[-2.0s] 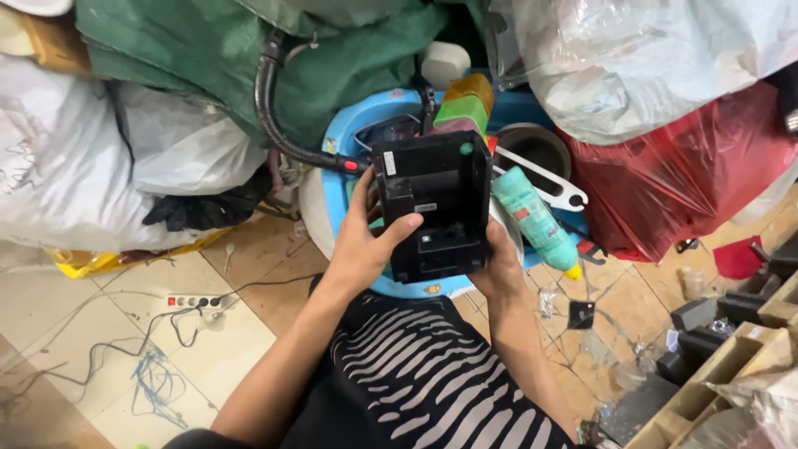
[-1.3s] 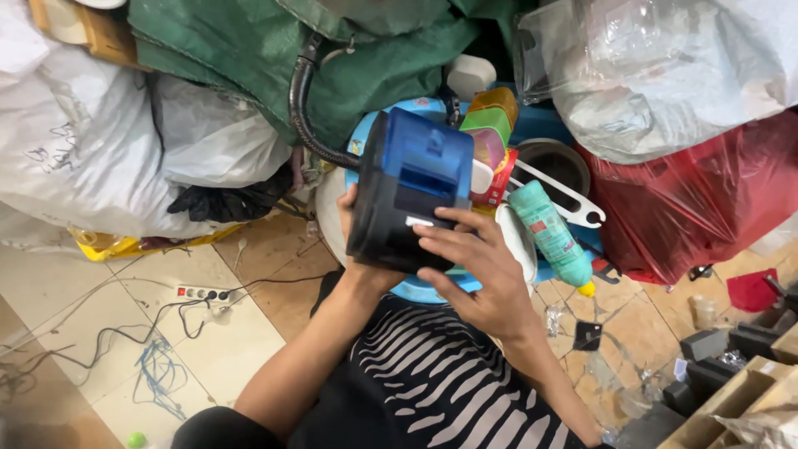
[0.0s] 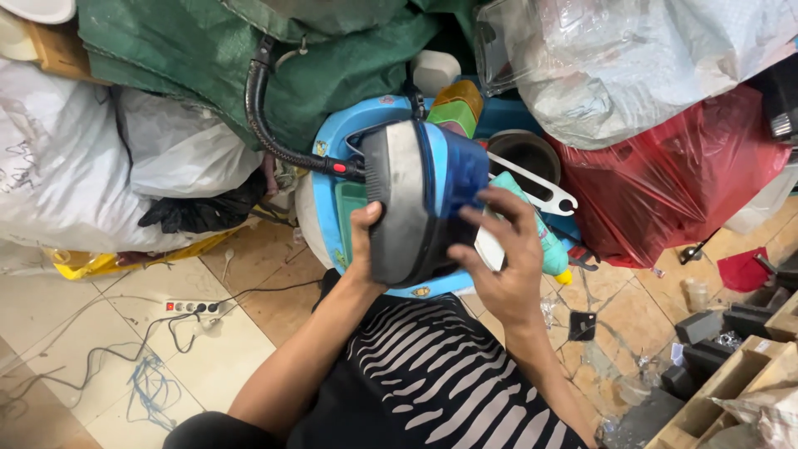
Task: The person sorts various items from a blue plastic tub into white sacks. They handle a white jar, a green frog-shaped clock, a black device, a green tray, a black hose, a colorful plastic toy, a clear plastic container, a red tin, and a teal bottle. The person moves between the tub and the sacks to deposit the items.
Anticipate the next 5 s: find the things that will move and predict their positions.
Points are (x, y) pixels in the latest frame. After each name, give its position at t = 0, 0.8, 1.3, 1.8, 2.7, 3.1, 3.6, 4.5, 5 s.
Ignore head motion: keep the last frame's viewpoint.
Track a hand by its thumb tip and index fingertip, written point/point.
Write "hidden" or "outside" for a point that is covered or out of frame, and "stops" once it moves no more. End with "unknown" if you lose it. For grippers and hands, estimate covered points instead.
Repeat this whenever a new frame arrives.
black device with blue lid: (421, 202) (427, 232) (440, 247) (427, 219) (428, 222) (434, 224) (421, 219) (387, 209) (241, 151)
teal bottle with yellow cap: (539, 234) (539, 234) (539, 234) (539, 234) (539, 234) (539, 234) (539, 234) (533, 222) (498, 211)
left hand: (373, 204)/(428, 194) (375, 218)/(421, 208) (392, 223)/(438, 213) (370, 193)/(426, 181) (374, 208)/(422, 197) (380, 211)/(425, 205) (372, 197)/(426, 189) (370, 210)/(387, 213) (229, 173)/(250, 163)
right hand: (437, 264)/(457, 217) (459, 255)/(493, 221) (542, 190)/(545, 185) (546, 213)/(533, 163) (452, 261)/(489, 207) (494, 239)/(520, 194) (452, 227)/(471, 165) (476, 252)/(476, 217) (494, 254)/(531, 209)

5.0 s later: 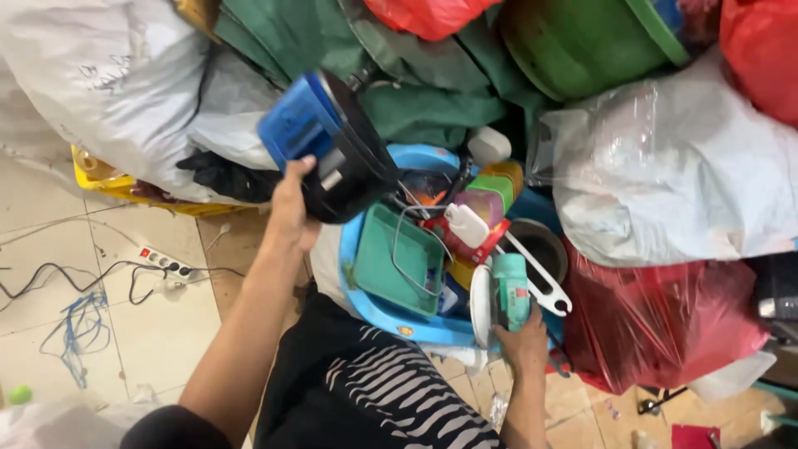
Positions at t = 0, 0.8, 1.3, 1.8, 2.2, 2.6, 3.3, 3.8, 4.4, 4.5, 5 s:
teal bottle with yellow cap: (511, 291) (517, 336) (576, 324) (519, 297) stops
green plastic tray: (398, 261) (398, 261) (441, 269) (466, 196) (338, 129) (289, 110) (243, 65) hidden hidden hidden hidden
curved black hose with red buttons: (390, 184) (390, 184) (390, 184) (390, 184) (390, 184) (390, 184) (390, 184) (390, 184) (397, 271) (403, 270) (373, 261)
small clear plastic bottle: hidden hidden hidden (469, 291) (469, 291) (431, 272) (441, 298) (418, 290) stops
left hand: (312, 160)/(329, 159) (332, 28)/(354, 43) (408, 329)/(431, 291) (386, 178)/(381, 182) (262, 125)/(288, 104) (218, 136)/(235, 114) (196, 109)/(222, 93) unknown
right hand: (492, 329)/(539, 301) (491, 342)/(524, 351) (582, 369)/(598, 363) (571, 356)/(557, 359) (438, 321)/(439, 317) (410, 302)/(421, 295) (448, 331)/(462, 325) (419, 266)/(438, 244) (409, 290)/(418, 273) (414, 292)/(423, 274) (428, 285)/(440, 260)

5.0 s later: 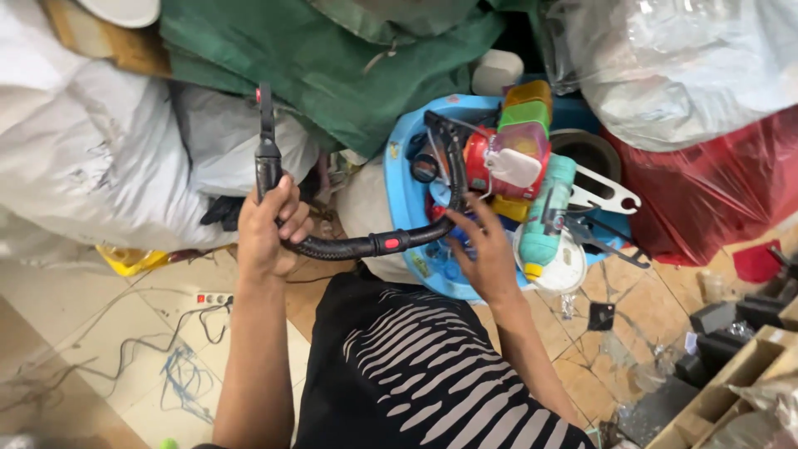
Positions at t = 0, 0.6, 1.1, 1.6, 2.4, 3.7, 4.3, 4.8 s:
curved black hose with red buttons: (384, 243) (421, 220) (459, 212) (453, 218) (453, 219) (203, 73) (131, 28) (131, 28)
left hand: (285, 180)/(285, 191) (293, 170)/(307, 175) (337, 157)/(348, 168) (334, 164)/(345, 173) (330, 165)/(343, 174) (42, 117)/(86, 128) (220, 55)/(209, 43) (385, 198)/(390, 193)
right hand: (450, 238)/(453, 210) (468, 220)/(482, 181) (463, 221)/(477, 197) (459, 224)/(474, 197) (464, 227)/(477, 201) (481, 214)/(484, 201) (476, 242)/(480, 245) (507, 185)/(528, 175)

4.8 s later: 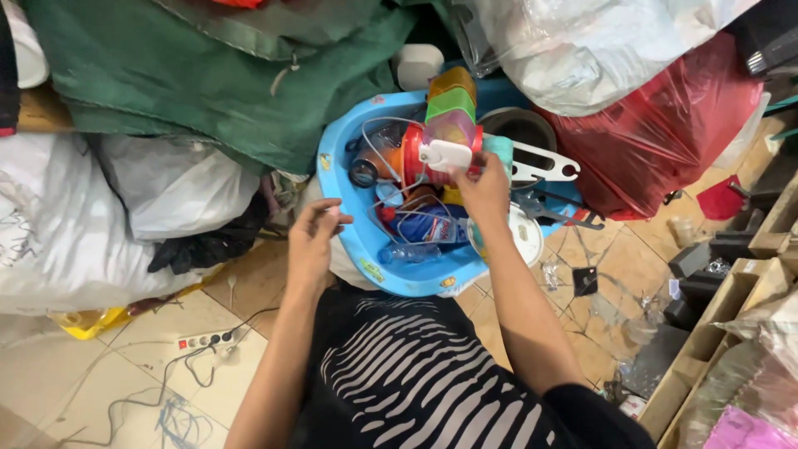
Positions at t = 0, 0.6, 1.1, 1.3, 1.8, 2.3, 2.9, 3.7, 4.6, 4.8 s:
multicolored stacked plastic container: (450, 107) (455, 160) (435, 197) (402, 190) (414, 196) (435, 185) (449, 146) (452, 176) (502, 137) (512, 134)
left hand: (332, 208)/(338, 202) (408, 184)/(394, 172) (430, 201)/(420, 172) (440, 218)/(390, 178) (435, 243)/(389, 194) (407, 210)/(403, 158) (437, 179)/(426, 152) (481, 196)/(472, 159) (495, 237)/(457, 162) (490, 231)/(457, 153)
right hand: (453, 169)/(472, 155) (493, 240)/(489, 233) (525, 235)/(532, 205) (528, 211)/(535, 180) (453, 220)/(480, 151) (490, 250)/(556, 161) (570, 208)/(527, 164) (540, 185)/(476, 191) (496, 182)/(458, 189) (506, 175)/(468, 184)

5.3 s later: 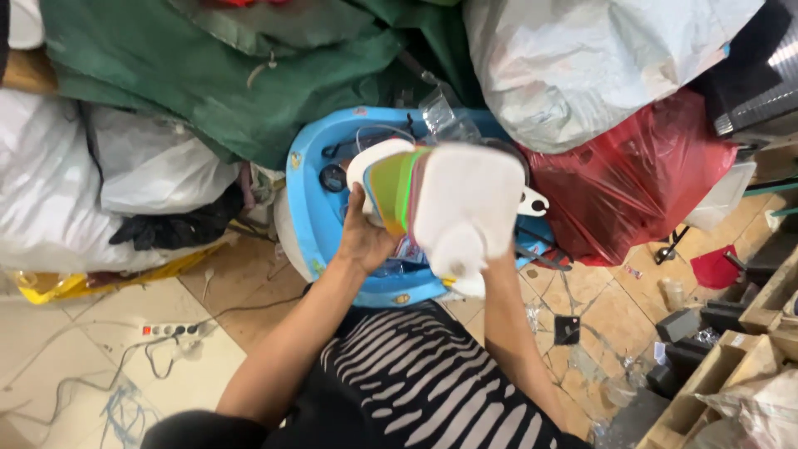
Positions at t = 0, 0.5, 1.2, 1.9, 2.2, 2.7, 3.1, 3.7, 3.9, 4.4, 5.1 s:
multicolored stacked plastic container: (418, 197) (464, 173) (454, 173) (434, 171) (440, 172) (438, 169) (436, 170) (445, 155) (458, 152) (460, 154) (442, 168)
left hand: (356, 184)/(403, 175) (368, 179)/(405, 170) (370, 183)/(398, 174) (366, 178)/(408, 173) (367, 178)/(404, 173) (366, 179)/(386, 167) (369, 179)/(385, 169) (372, 180)/(368, 165) (384, 180)/(372, 170) (346, 174)/(375, 154) (365, 179)/(396, 167)
right hand: (457, 217)/(444, 216) (517, 265)/(554, 174) (445, 212)/(493, 159) (486, 229)/(588, 140) (474, 222)/(560, 121) (475, 192)/(562, 125) (475, 192)/(555, 121) (500, 179)/(574, 107) (510, 183)/(591, 126) (485, 174)/(593, 121) (451, 216)/(524, 134)

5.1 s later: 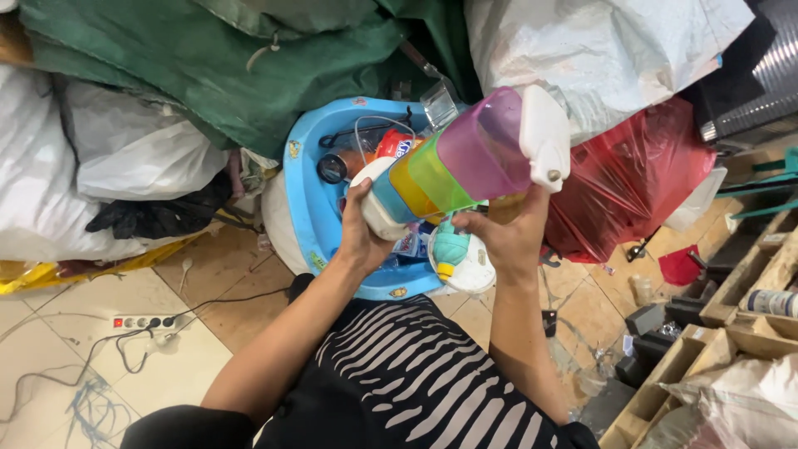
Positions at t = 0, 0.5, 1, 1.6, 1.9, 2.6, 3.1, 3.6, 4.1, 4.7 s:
multicolored stacked plastic container: (443, 172) (433, 165) (438, 183) (426, 198) (432, 199) (415, 188) (417, 186) (415, 185) (414, 187) (420, 168)
left hand: (364, 180)/(394, 169) (362, 179)/(395, 167) (369, 181)/(406, 171) (378, 189)/(410, 184) (383, 192)/(414, 192) (368, 185)/(397, 178) (368, 183)/(398, 176) (364, 181)/(395, 171) (361, 182)/(393, 172) (336, 180)/(357, 158)
right hand: (453, 220)/(525, 142) (476, 235)/(547, 142) (528, 257)/(578, 115) (443, 246)/(507, 140) (453, 246)/(511, 143) (491, 221)/(494, 198) (494, 219)/(498, 196) (501, 209)/(506, 193) (501, 210)/(502, 195) (549, 182)/(547, 171)

